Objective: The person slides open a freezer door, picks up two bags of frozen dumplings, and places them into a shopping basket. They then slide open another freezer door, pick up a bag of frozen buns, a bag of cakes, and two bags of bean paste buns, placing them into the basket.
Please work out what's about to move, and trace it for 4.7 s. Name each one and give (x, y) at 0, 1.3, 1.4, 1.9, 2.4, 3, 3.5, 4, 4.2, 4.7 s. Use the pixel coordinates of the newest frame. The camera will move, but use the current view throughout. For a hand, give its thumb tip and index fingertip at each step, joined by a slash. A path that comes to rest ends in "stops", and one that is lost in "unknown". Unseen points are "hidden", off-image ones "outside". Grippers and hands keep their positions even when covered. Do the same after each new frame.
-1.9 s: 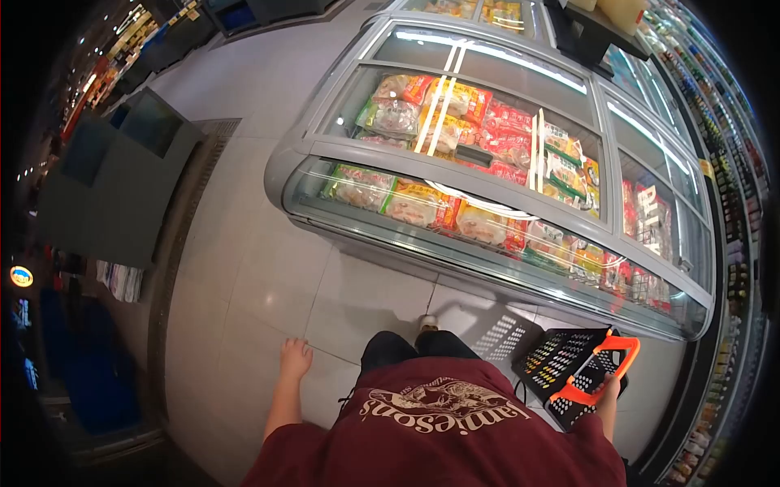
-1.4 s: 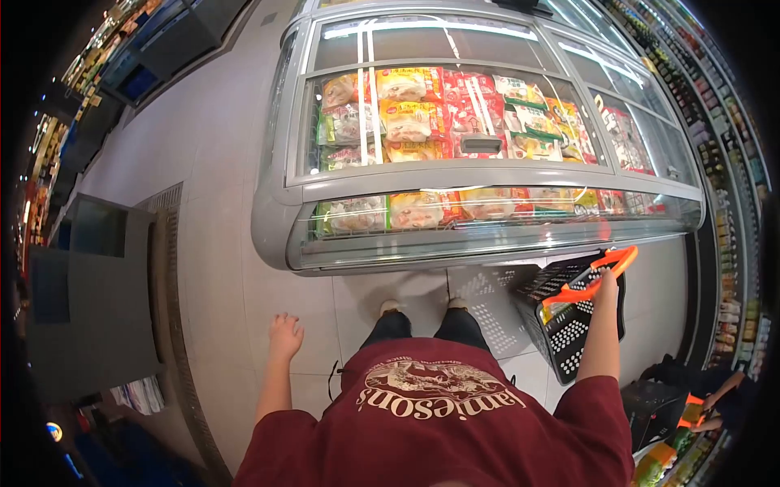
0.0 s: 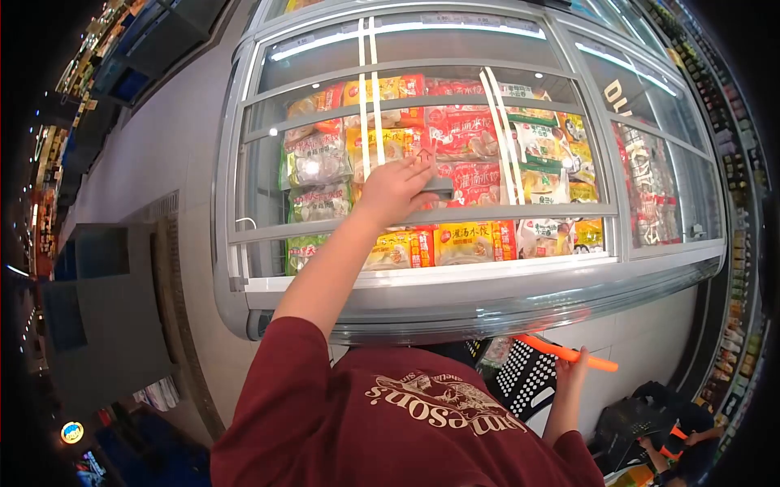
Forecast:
black shopping basket with orange handle: (518, 375) (513, 360) stops
sliding glass freezer door: (420, 149) (405, 60) stops
green and white dumpling bag: (495, 353) (495, 353) (495, 353) (512, 341) (508, 328) (524, 371) outside (338, 413) (320, 363) (334, 223)
left hand: (434, 197)/(430, 172) (538, 400)/(561, 404) (516, 438)/(526, 437) (504, 331)/(503, 324) (505, 325)/(501, 314) (518, 331)/(513, 337) outside/(498, 468) (272, 397)/(291, 379) (268, 360)/(274, 331) (284, 204)/(294, 205)
right hand: (583, 348)/(574, 348) (562, 386)/(556, 383) (553, 408)/(549, 404) (514, 362)/(505, 366) (509, 338)/(506, 340) (538, 387)/(540, 376) outside/(561, 484) (433, 397)/(436, 377) (408, 332)/(414, 314) (369, 203)/(373, 197)

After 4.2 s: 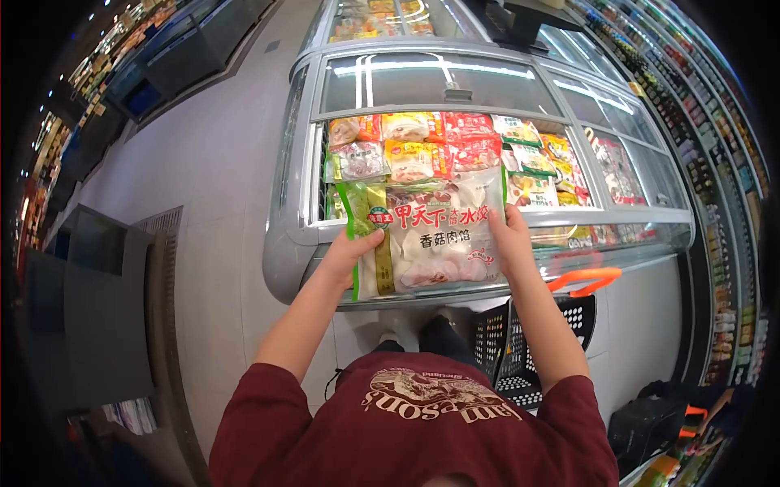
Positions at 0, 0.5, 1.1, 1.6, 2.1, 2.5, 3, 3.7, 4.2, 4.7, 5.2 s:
sliding glass freezer door: (436, 85) (436, 85) (436, 85) (436, 85) (436, 85) (436, 85) (436, 85) (430, 93) (449, 134) (453, 164) (476, 161)
green and white dumpling bag: (427, 237) (400, 182) (361, 155) (360, 151) (364, 201) (362, 196) (364, 201) (369, 164) stops
left hand: (381, 231)/(382, 216) (359, 164)/(360, 171) (334, 145)/(331, 153) (331, 141)/(327, 146) (327, 193)/(328, 200) (328, 192)/(327, 194) unknown
right hand: (489, 214)/(489, 205) (428, 168)/(427, 168) (380, 152)/(382, 149) (379, 145)/(383, 143) (389, 203)/(396, 204) (385, 188)/(391, 191) (383, 195)/(389, 198) (454, 100)/(451, 86) (472, 150)/(471, 138) (476, 197)/(480, 183) (580, 269)/(571, 269)

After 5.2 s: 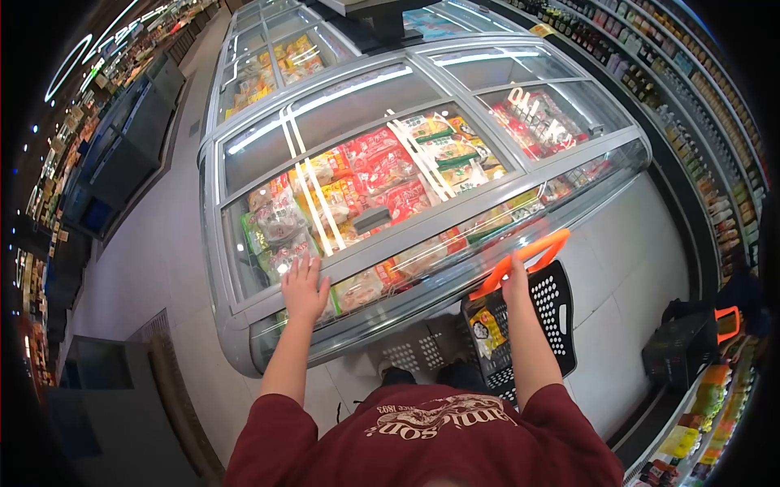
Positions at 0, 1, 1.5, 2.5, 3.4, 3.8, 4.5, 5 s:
black shopping basket with orange handle: (518, 335) (587, 364) (612, 359) (625, 263) (582, 275) stops
sliding glass freezer door: (551, 119) (551, 119) (551, 119) (551, 119) (557, 122) (531, 98) (510, 82) (498, 73)
left hand: (326, 279)/(317, 256) (474, 214)/(466, 195) (600, 141)/(595, 130) (598, 137)/(588, 126) (591, 132)/(580, 118) (561, 101)/(551, 89) (538, 81)/(526, 73) (622, 133)/(619, 122)
right hand: (514, 252)/(508, 255) (650, 320)/(651, 320) (679, 323)/(679, 324) (665, 185)/(666, 188) (598, 129)/(591, 118) (566, 98)/(562, 88) (580, 97)/(576, 97) (671, 275)/(668, 277)

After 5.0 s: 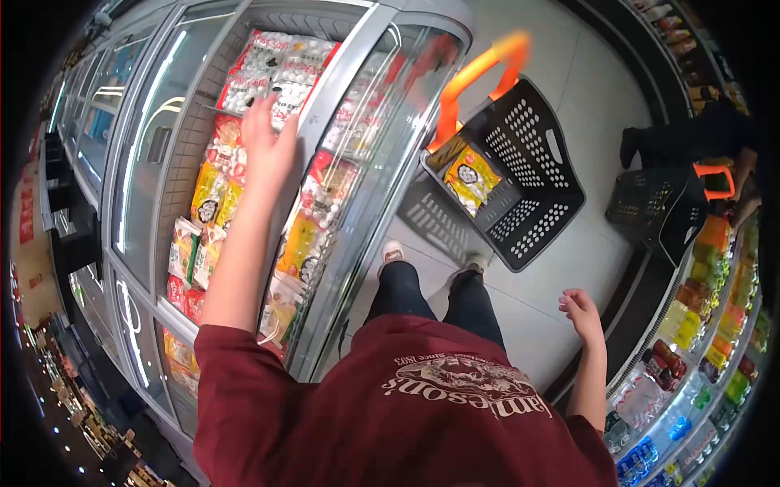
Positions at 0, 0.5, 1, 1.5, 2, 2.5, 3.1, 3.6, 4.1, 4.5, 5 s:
yellow bag of rice balls: (473, 175) (473, 175) (477, 173) (462, 194) (475, 186) (562, 207) (231, 359) (219, 249) (243, 226) (262, 235) (287, 248)
yellow bag of rice balls: (462, 195) (462, 195) (462, 195) (475, 195) (498, 194) (541, 195) hidden hidden hidden (275, 229) (278, 231)
left hand: (294, 119)/(274, 96) (480, 164)/(471, 163) (465, 164)/(455, 153) (456, 181)/(450, 182) (466, 171)/(460, 173) (537, 217)/(522, 221) (225, 378)/(239, 377) (207, 274)/(217, 272) (234, 248)/(243, 255) (252, 257)/(256, 261) (273, 270)/(277, 278)
right hand: (567, 297)/(564, 293) (512, 188)/(510, 194) (489, 179)/(484, 180) (472, 207)/(469, 210) (486, 193)/(481, 196) (584, 214)/(571, 199) (247, 285)/(254, 280) (216, 214)/(225, 220) (255, 201)/(264, 202) (276, 216)/(286, 213) (303, 225)/(312, 221)

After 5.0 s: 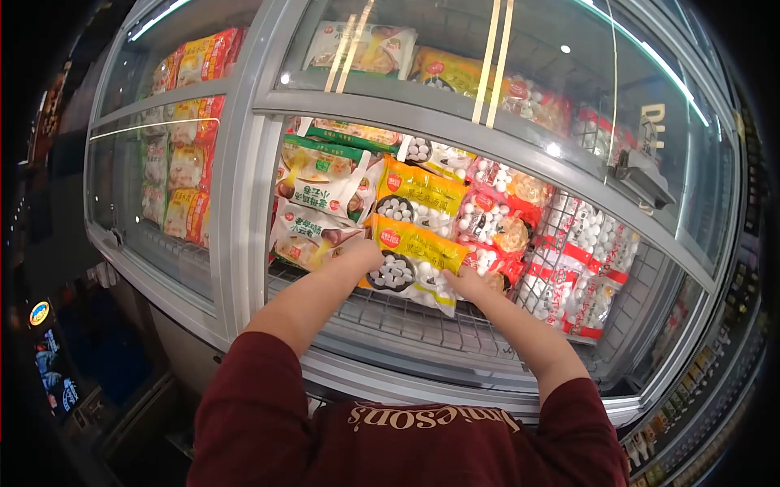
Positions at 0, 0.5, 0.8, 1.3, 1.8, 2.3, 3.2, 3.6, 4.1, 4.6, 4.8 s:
black shopping basket with orange handle: (453, 350) (453, 350) (453, 350) (453, 350) (453, 350) (453, 350) (473, 482) (488, 438) outside (550, 464) (569, 463)
sliding glass freezer door: (518, 79) (518, 79) (518, 79) (518, 79) (584, 75) (582, 176) (567, 259) stops
yellow bag of rice balls: (413, 265) (402, 267) (408, 270) (409, 268) (398, 344) stops
left hand: (383, 261)/(369, 260) (352, 274)/(351, 270) (383, 253)/(404, 221) (387, 240)/(392, 214) (512, 134)/(517, 71) (459, 286)/(469, 222) unknown
right hand: (444, 275)/(446, 275) (423, 279)/(436, 280) (424, 300)/(436, 291) (422, 309)/(425, 291) (641, 185)/(657, 165) (596, 322)/(618, 305) (541, 472)/(553, 480) (583, 442)/(578, 431) (524, 474)/(528, 471) outside outside

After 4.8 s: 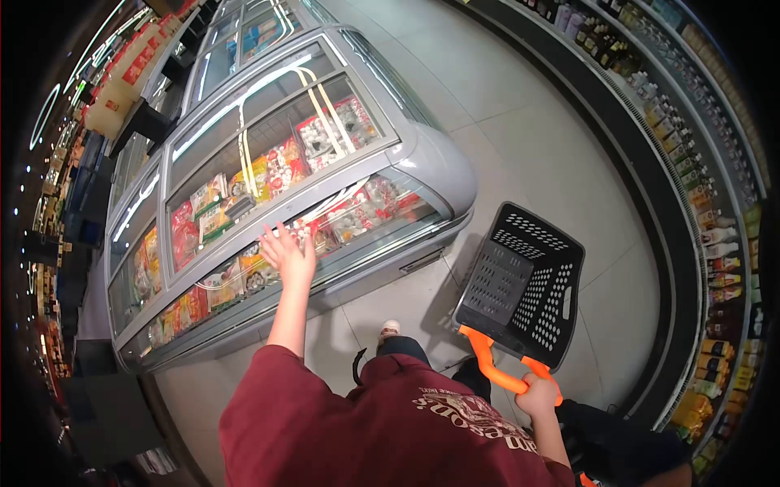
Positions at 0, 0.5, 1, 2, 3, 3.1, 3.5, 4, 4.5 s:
black shopping basket with orange handle: (520, 286) (541, 212) (518, 128) (480, 103) (487, 67) (487, 65) (474, 63) (460, 52) (459, 20)
left hand: (308, 238)/(277, 222) (572, 305)/(579, 267) (278, 186)/(270, 179) (246, 192)/(244, 198) (297, 197)/(283, 222) (301, 195)/(286, 221) (255, 182)/(258, 228) (245, 202)/(254, 237) (326, 42)/(304, 45)
right hand: (522, 390)/(524, 386) (572, 267)/(574, 267) (559, 159)/(559, 155) (538, 99)/(533, 96) (525, 61)/(521, 59) (525, 59)/(522, 58) (512, 54)/(507, 52) (499, 44)/(497, 44) (464, 15)/(464, 15)

